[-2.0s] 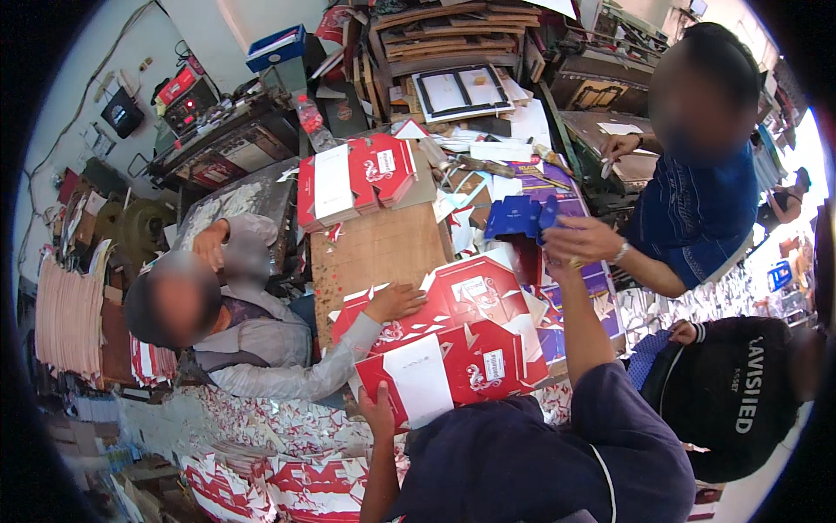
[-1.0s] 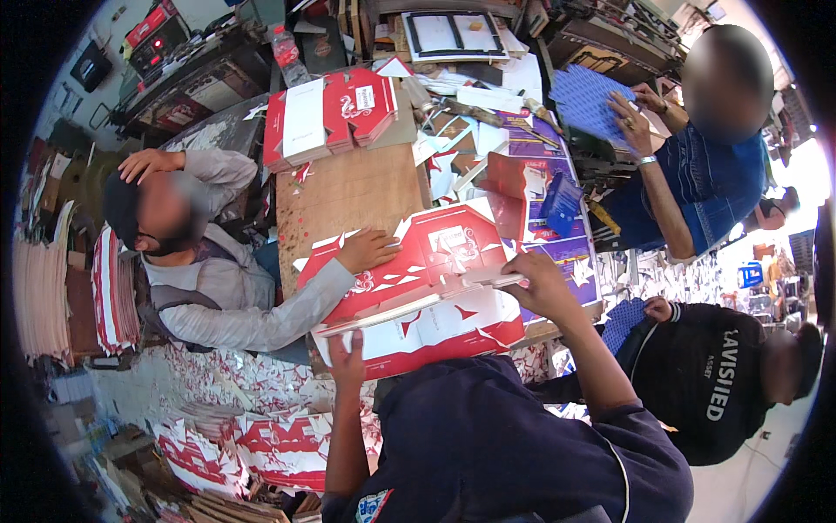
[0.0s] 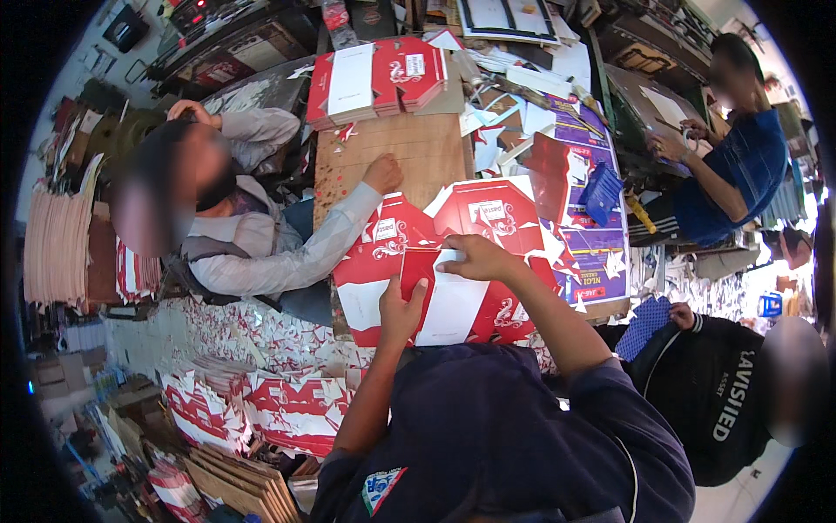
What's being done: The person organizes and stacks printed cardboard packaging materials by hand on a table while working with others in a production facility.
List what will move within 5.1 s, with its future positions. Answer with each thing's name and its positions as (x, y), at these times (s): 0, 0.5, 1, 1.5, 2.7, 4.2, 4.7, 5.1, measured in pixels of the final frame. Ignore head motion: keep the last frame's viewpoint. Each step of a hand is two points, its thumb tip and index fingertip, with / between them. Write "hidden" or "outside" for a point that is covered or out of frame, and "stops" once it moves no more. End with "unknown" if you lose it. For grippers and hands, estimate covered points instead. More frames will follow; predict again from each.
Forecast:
bundle of red and white box blanks: (468, 301) (474, 297) (468, 295) (452, 297) (452, 297) (472, 303) (465, 310) (458, 319)
left hand: (424, 278)/(412, 278) (421, 261)/(404, 259) (401, 268)/(394, 262) (390, 268)/(373, 264) (391, 267)/(361, 266) (405, 279)/(392, 270) (409, 297)/(399, 283) (413, 306)/(402, 297)
right hand: (441, 271)/(444, 253) (430, 272)/(437, 246) (596, 204)/(606, 217) (604, 213)/(612, 220) (595, 210)/(599, 211) (436, 297)/(437, 277) (426, 295)/(429, 291) (429, 302)/(426, 302)

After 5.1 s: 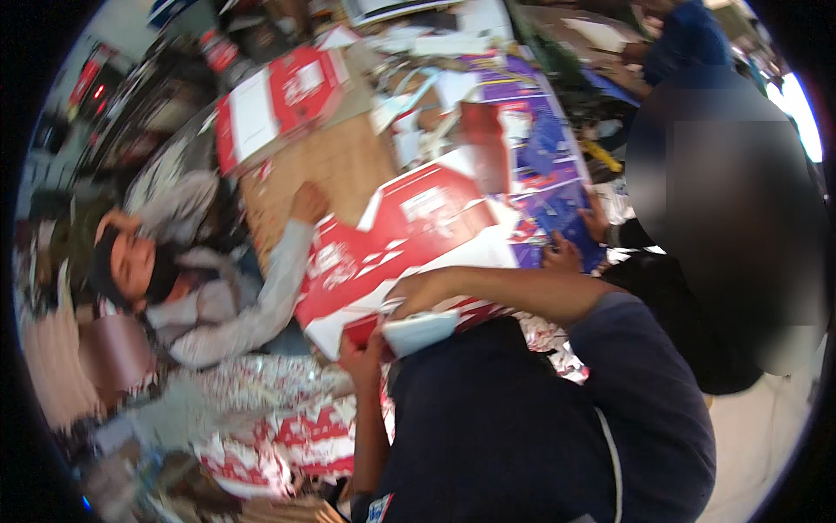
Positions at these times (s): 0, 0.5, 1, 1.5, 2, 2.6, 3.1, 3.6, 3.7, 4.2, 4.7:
bundle of red and white box blanks: (425, 329) (428, 335) (432, 333) (443, 337) (443, 347) (427, 331) (438, 314) (429, 318) stops
left hand: (377, 330)/(364, 323) (384, 334)/(366, 322) (393, 336)/(374, 326) (401, 336)/(382, 325) (398, 343)/(380, 334) (393, 357)/(378, 351) (371, 324)/(350, 321) (373, 329)/(359, 322) (372, 321)/(354, 312) (351, 309)/(360, 307) (332, 313)/(350, 312)
right hand: (387, 325)/(388, 321) (380, 330)/(383, 331) (360, 296)/(376, 339) (368, 289)/(378, 332) (375, 293)/(394, 331) (429, 250)/(432, 276) (326, 476)/(308, 448) (415, 335)/(387, 289) (459, 315)/(441, 272) (468, 302)/(469, 277) (469, 304)/(466, 277)

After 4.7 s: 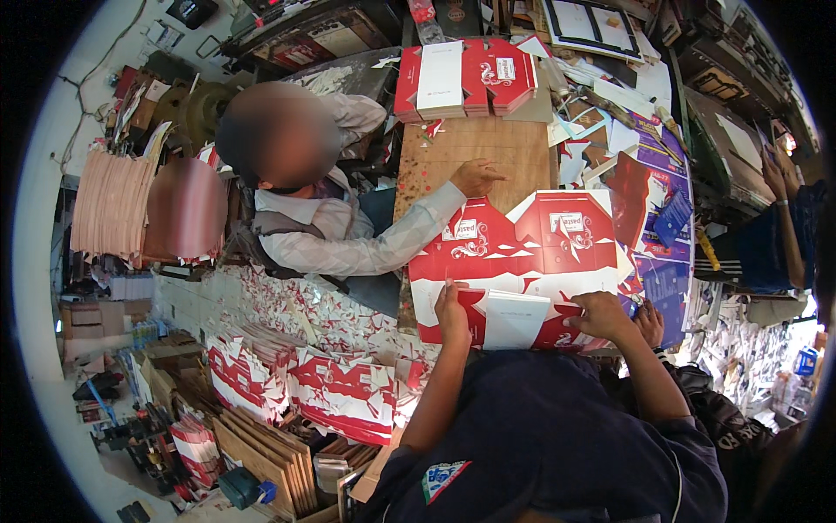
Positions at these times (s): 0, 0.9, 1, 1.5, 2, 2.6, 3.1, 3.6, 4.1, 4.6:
bundle of red and white box blanks: (525, 322) (526, 324) (517, 333) (536, 279) (549, 272) (547, 269) (540, 258) (534, 269) (515, 268) (521, 267)
left hand: (446, 280)/(462, 287) (385, 378)/(350, 384) (393, 374)/(353, 368) (463, 296)/(454, 280) (480, 289)/(466, 270) (484, 285)/(471, 271) (473, 289)/(463, 274) (471, 281)/(459, 265) (475, 280)/(465, 266) (482, 277)/(463, 258)
right hand: (568, 327)/(573, 303) (568, 336)/(569, 317) (560, 347)/(557, 328) (591, 289)/(595, 275) (634, 276)/(648, 242) (621, 261)/(627, 256) (623, 263)/(628, 251) (628, 292)/(635, 229) (518, 275)/(522, 267) (541, 239)/(544, 240)

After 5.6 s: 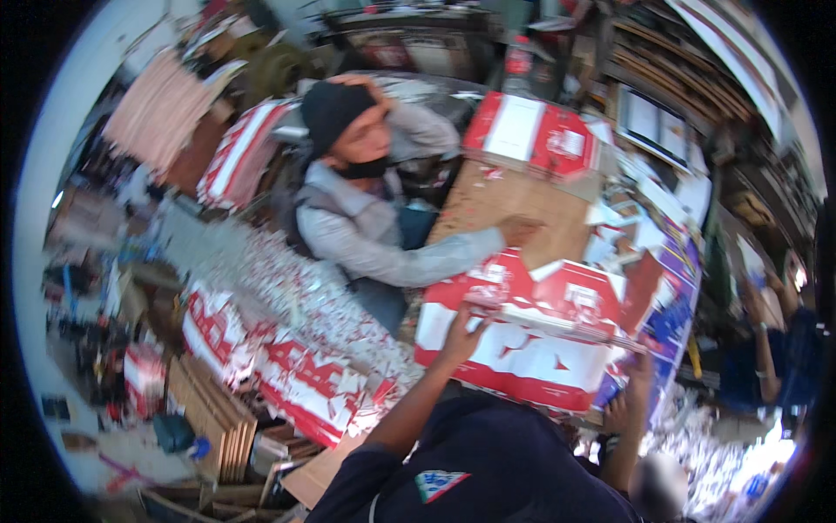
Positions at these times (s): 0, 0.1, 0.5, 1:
bundle of red and white box blanks: (549, 327) (539, 332) (564, 279) (539, 119)
left hand: (485, 321)/(474, 304) (482, 326)/(468, 304) (507, 280)/(488, 266) (499, 92)/(475, 82)
right hand: (621, 365)/(641, 334) (604, 359)/(624, 338) (627, 308)/(633, 302) (609, 146)/(605, 155)

